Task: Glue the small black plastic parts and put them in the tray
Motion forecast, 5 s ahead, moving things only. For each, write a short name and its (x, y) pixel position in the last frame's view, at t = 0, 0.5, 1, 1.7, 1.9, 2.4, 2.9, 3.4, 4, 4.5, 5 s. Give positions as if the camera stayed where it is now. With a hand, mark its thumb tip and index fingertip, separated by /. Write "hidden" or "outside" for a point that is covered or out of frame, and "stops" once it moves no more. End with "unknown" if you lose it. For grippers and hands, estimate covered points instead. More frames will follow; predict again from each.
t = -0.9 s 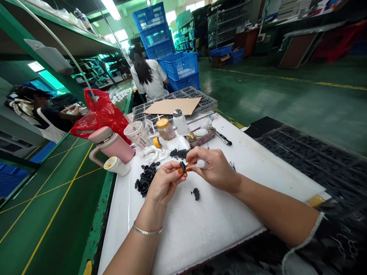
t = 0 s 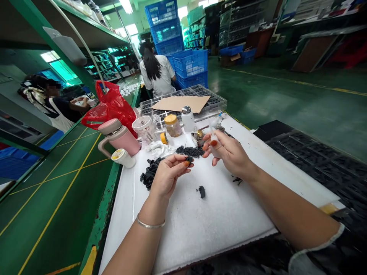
white glue squeeze bottle: (214, 140) (222, 138) (221, 140) (221, 140) (221, 140) (225, 136) (213, 146) (211, 153) (211, 154) (210, 154) (213, 154)
black plastic body piece: (189, 160) (192, 162) (194, 164) (194, 164) (195, 164) (193, 163) (190, 160) (197, 160) (203, 160) (202, 163) (199, 163)
left hand: (191, 162)/(187, 159) (193, 165)/(189, 158) (194, 167)/(190, 155) (193, 167)/(190, 156) (193, 167)/(191, 156) (192, 167)/(189, 155) (193, 163)/(183, 149) (191, 162)/(182, 148) (190, 164)/(194, 165) (190, 159)/(188, 161) (190, 162)/(187, 158)
right hand: (210, 140)/(204, 140) (212, 143)/(218, 139) (213, 142)/(216, 142) (213, 143)/(216, 144) (213, 142)/(215, 143) (219, 136)/(220, 139) (199, 157)/(201, 147) (197, 156)/(201, 161) (204, 155)/(210, 159) (200, 158)/(207, 164) (196, 160)/(202, 163)

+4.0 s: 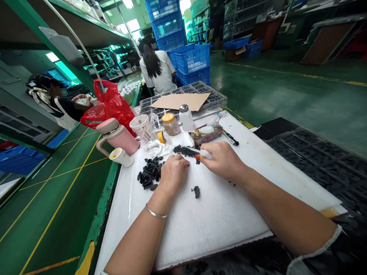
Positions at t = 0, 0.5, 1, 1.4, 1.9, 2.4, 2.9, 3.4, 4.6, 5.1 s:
white glue squeeze bottle: (205, 154) (204, 155) (206, 155) (205, 156) (204, 158) (207, 158) (204, 164) (203, 163) (203, 161) (202, 158)
black plastic body piece: (198, 160) (196, 164) (192, 164) (191, 164) (191, 167) (192, 167) (189, 173) (189, 173) (189, 170) (189, 170)
left hand: (186, 164)/(190, 165) (184, 159)/(182, 161) (183, 162)/(181, 158) (184, 163)/(183, 159) (183, 163)/(181, 161) (181, 164)/(178, 162) (185, 167)/(182, 167) stops
right hand: (199, 155)/(205, 160) (193, 158)/(201, 165) (189, 161)/(195, 163) (189, 162)/(196, 163) (189, 162)/(196, 167) (190, 162)/(197, 168) (188, 172)/(194, 173) (187, 169)/(193, 174) (185, 167)/(193, 173) (185, 164)/(194, 170)

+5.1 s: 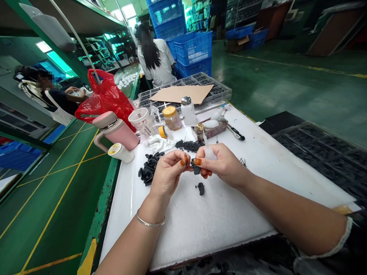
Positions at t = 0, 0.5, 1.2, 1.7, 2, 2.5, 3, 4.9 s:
white glue squeeze bottle: (210, 154) (210, 155) (202, 174) (233, 152) (235, 154) (232, 157) (216, 148) hidden
black plastic body piece: (196, 167) (194, 166) (201, 187) (207, 184) stops
black plastic body piece: hidden hidden hidden (171, 159) (172, 157) (175, 157) (188, 163) hidden
left hand: (189, 159)/(187, 160) (188, 158)/(187, 160) (154, 147)/(154, 148) (171, 160)/(172, 158) (175, 154)/(172, 153) (177, 156)/(174, 148) (190, 164)/(190, 154) unknown
right hand: (192, 161)/(200, 167) (189, 163)/(199, 169) (198, 185)/(208, 184) (233, 161)/(233, 163) (240, 167)/(238, 162) (238, 164)/(238, 164) (206, 153)/(206, 156) unknown

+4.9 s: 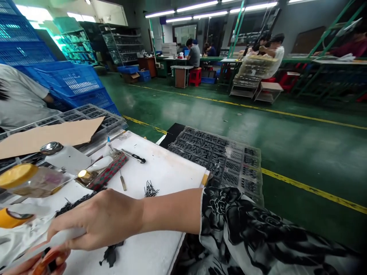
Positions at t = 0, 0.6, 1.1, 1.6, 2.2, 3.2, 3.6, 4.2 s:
white glue squeeze bottle: hidden (67, 237) (78, 219) (68, 205) (68, 208) (71, 208) (71, 208) (81, 184)
black plastic body piece: hidden hidden (44, 255) (28, 255) (29, 260) (31, 261) (31, 260) (31, 257)

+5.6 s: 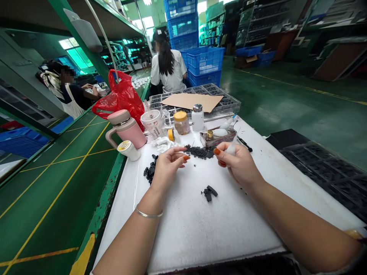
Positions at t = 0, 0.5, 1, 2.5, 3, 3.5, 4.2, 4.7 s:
white glue squeeze bottle: (231, 150) (227, 154) (226, 158) (223, 170) (225, 170) (227, 168) (225, 171) (225, 173)
black plastic body piece: (201, 160) (208, 159) (206, 161) (200, 178) (201, 178) (204, 174) (201, 179) (201, 181)
left hand: (189, 156)/(187, 150) (188, 165)/(195, 168) (197, 161)/(194, 160) (199, 168)/(194, 169) (199, 169)/(194, 170) (195, 165)/(192, 165) (199, 171)/(192, 171) (201, 172)/(193, 171)
right hand: (212, 151)/(218, 157) (209, 156)/(214, 162) (206, 159)/(212, 165) (202, 178)/(208, 182) (202, 178)/(208, 180) (204, 174)/(211, 177) (203, 179)/(208, 182) (204, 181)/(208, 183)

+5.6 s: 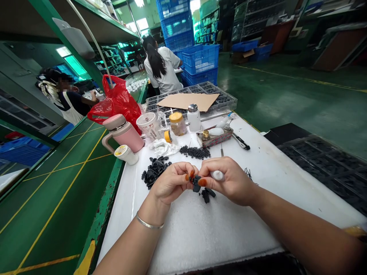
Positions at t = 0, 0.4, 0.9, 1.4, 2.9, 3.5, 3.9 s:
white glue squeeze bottle: (217, 175) (217, 176) (217, 177) (214, 174) (241, 164) (225, 159) (221, 157)
black plastic body piece: (196, 183) (196, 183) (197, 184) (196, 181) (201, 211) stops
black plastic body piece: hidden hidden hidden hidden (169, 163) (182, 163) (191, 169)
left hand: (194, 177)/(191, 177) (194, 177)/(192, 177) (194, 180)/(193, 179) (195, 177)/(192, 176) (168, 166)/(171, 162) (184, 164)/(184, 157) (194, 170)/(194, 161)
right hand: (196, 186)/(204, 187) (196, 186)/(203, 187) (199, 184)/(206, 189) (192, 180)/(203, 185) (244, 176)/(246, 169) (223, 164)/(222, 166) (210, 166)/(209, 167)

